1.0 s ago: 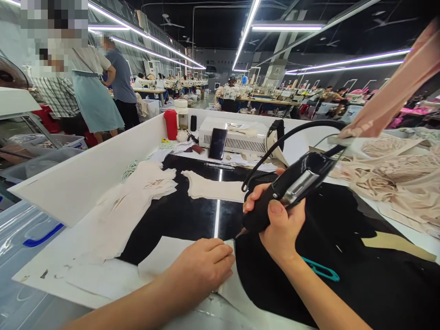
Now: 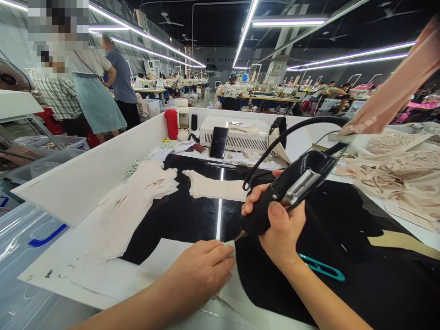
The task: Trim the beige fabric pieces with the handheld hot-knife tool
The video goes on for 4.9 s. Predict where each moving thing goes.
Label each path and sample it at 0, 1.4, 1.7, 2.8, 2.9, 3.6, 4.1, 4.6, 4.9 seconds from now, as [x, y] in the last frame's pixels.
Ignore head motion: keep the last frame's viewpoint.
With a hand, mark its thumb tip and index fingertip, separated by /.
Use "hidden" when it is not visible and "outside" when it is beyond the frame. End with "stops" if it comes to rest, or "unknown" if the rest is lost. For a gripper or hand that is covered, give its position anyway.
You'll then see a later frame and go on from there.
black handheld hot-knife tool: [289, 190] [287, 191] [285, 191] [278, 192] [281, 191] [276, 192] [319, 200] [333, 221] [328, 217]
beige fabric piece with curved tail: [191, 267] [191, 267] [191, 267] [190, 267] [190, 267] [190, 267] [182, 253] [179, 250] [178, 249]
left hand: [231, 268]/[238, 262] [231, 266]/[239, 258] [232, 267]/[239, 260] [231, 266]/[238, 256] [231, 266]/[238, 255] [229, 265]/[238, 255] [211, 247]/[218, 237] [240, 291]/[239, 273] [237, 289]/[236, 271]
right hand: [269, 200]/[275, 176] [269, 198]/[272, 179] [262, 197]/[269, 181] [256, 199]/[263, 188] [259, 199]/[264, 186] [253, 197]/[260, 190] [281, 213]/[290, 189] [295, 234]/[297, 204] [289, 230]/[293, 202]

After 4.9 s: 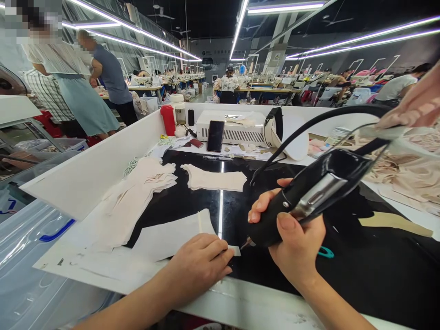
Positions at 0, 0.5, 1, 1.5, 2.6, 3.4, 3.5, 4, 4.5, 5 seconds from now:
black handheld hot-knife tool: [309, 195] [303, 194] [310, 195] [309, 200] [322, 206] [302, 191] [294, 190] [285, 190] [302, 195] [299, 194]
left hand: [233, 269]/[234, 255] [234, 268]/[236, 252] [235, 267]/[236, 252] [234, 266]/[237, 252] [224, 259]/[227, 249] stops
right hand: [274, 209]/[280, 185] [269, 206]/[276, 186] [273, 207]/[280, 186] [275, 213]/[280, 190] [283, 219]/[288, 195] [269, 198]/[279, 181] [261, 198]/[271, 180] [255, 200]/[266, 185] [267, 201]/[278, 184] [266, 200]/[276, 188]

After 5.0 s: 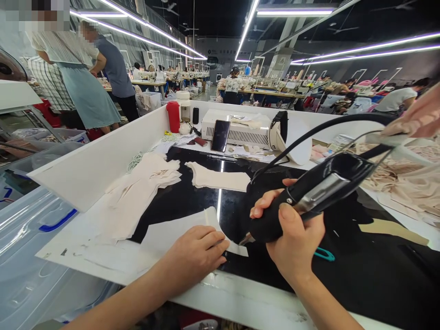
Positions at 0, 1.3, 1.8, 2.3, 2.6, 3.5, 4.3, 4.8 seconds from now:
black handheld hot-knife tool: [311, 196] [308, 202] [314, 204] [326, 200] [323, 204] [300, 185] [288, 188] [279, 188]
beige fabric piece with curved tail: [184, 234] [182, 234] [184, 234] [189, 231] [189, 232] [202, 243] [203, 252] [198, 255]
left hand: [227, 257]/[230, 246] [227, 257]/[230, 246] [225, 256]/[230, 244] [208, 243]/[216, 235] [208, 244]/[216, 236] [206, 251]/[209, 255] [218, 255]/[230, 241] [214, 255]/[223, 239]
right hand: [277, 200]/[286, 189] [272, 206]/[281, 190] [277, 208]/[287, 192] [293, 205]/[297, 188] [288, 210]/[292, 191] [276, 186]/[284, 178] [261, 191]/[269, 190] [254, 192]/[262, 190]

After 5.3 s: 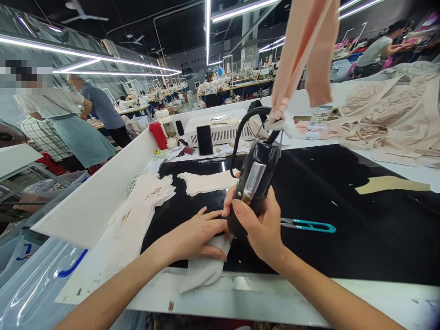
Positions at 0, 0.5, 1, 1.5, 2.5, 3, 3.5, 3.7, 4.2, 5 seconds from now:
black handheld hot-knife tool: [253, 186] [253, 193] [254, 197] [258, 188] [271, 198] [273, 201] [257, 190] [249, 172] [237, 169] [243, 174]
left hand: [225, 262]/[233, 240] [225, 266]/[238, 230] [226, 271]/[238, 233] [217, 259]/[216, 253] [210, 233]/[219, 230] [209, 237]/[219, 232] stops
right hand: [230, 197]/[238, 189] [227, 207]/[234, 190] [225, 212]/[232, 188] [231, 204]/[238, 188] [242, 216]/[247, 194] [247, 215]/[250, 193] [238, 192]/[248, 174] [226, 180]/[235, 166] [218, 181]/[228, 171] [221, 184]/[230, 171]

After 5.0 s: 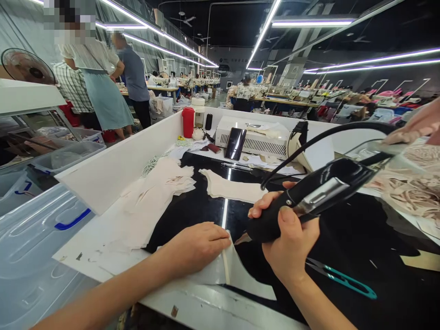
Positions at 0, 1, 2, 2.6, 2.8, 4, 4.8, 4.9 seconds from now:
black handheld hot-knife tool: [309, 199] [322, 208] [329, 219] [394, 245] [404, 259] [356, 228] [327, 218] [330, 217]
beige fabric piece with curved tail: [213, 266] [216, 265] [214, 263] [215, 260] [209, 256] stops
left hand: [223, 246]/[232, 245] [230, 259]/[235, 262] [225, 269]/[236, 267] [235, 277]/[242, 270] [243, 286]/[247, 282] [239, 288]/[249, 282] [238, 291]/[247, 280] [237, 292]/[247, 279]
right hand: [276, 201]/[285, 189] [287, 210]/[295, 194] [287, 222]/[295, 203] [339, 249]/[333, 219] [343, 265]/[341, 231] [309, 237]/[311, 213] [286, 222]/[293, 204] [288, 221]/[295, 205]

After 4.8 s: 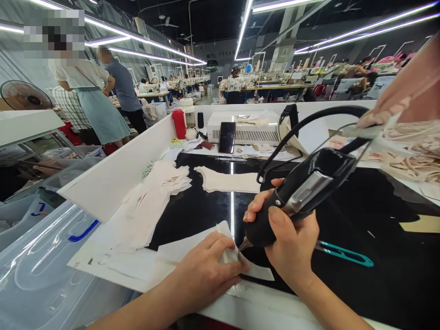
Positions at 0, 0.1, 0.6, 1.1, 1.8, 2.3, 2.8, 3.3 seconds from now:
black handheld hot-knife tool: [300, 194] [303, 193] [323, 169] [408, 170] hidden hidden hidden hidden
beige fabric piece with curved tail: [210, 247] [208, 246] [206, 260] [214, 246] [232, 178] [227, 183] stops
left hand: [240, 276]/[248, 265] [239, 277]/[248, 264] [237, 253]/[238, 251] [230, 208]/[237, 203] [211, 165]/[212, 163] [198, 173]/[196, 172] [163, 180]/[159, 179] [164, 167]/[163, 177]
right hand: [266, 204]/[275, 187] [268, 203]/[276, 188] [300, 193]/[311, 176] unknown

